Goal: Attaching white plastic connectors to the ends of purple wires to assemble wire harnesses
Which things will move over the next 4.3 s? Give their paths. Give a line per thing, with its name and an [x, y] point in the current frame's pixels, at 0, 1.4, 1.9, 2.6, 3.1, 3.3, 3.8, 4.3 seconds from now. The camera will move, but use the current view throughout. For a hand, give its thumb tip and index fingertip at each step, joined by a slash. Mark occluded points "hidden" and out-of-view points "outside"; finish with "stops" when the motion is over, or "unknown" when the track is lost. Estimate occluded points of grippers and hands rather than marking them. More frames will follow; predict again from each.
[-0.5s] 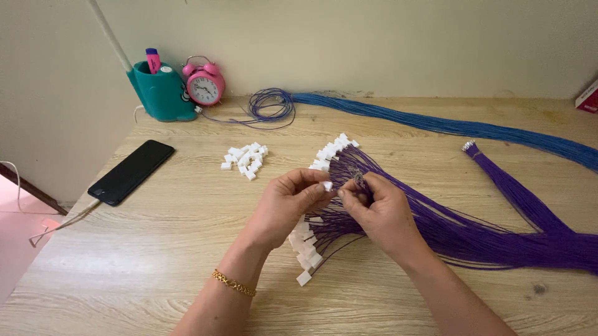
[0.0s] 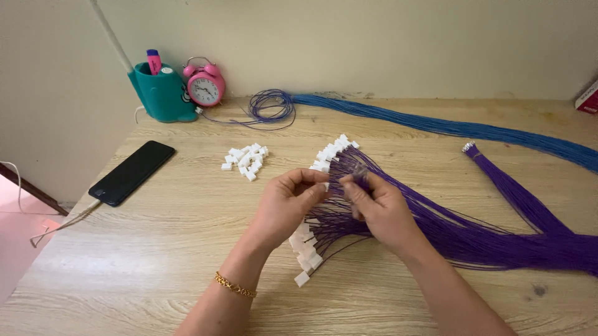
left hand: [328, 189]/[329, 178] [258, 178]/[254, 169] [250, 174]/[249, 165] [308, 175]/[312, 167] [313, 177]/[316, 166] stops

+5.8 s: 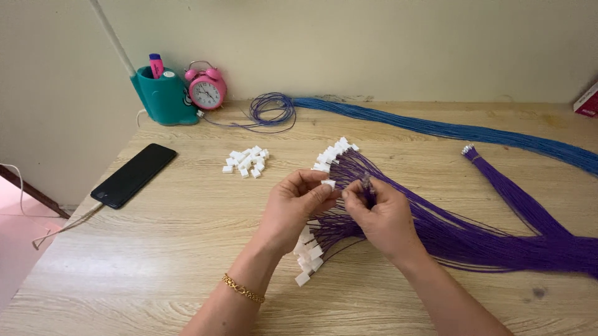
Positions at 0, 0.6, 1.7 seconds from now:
bunch of purple wires with metal tips: [369, 193] [365, 178] [361, 168]
left hand: [330, 188]/[328, 178] [314, 189]/[319, 178] [268, 166]/[267, 160]
right hand: [345, 194]/[344, 195] [351, 182]/[345, 187] [346, 177]/[347, 178]

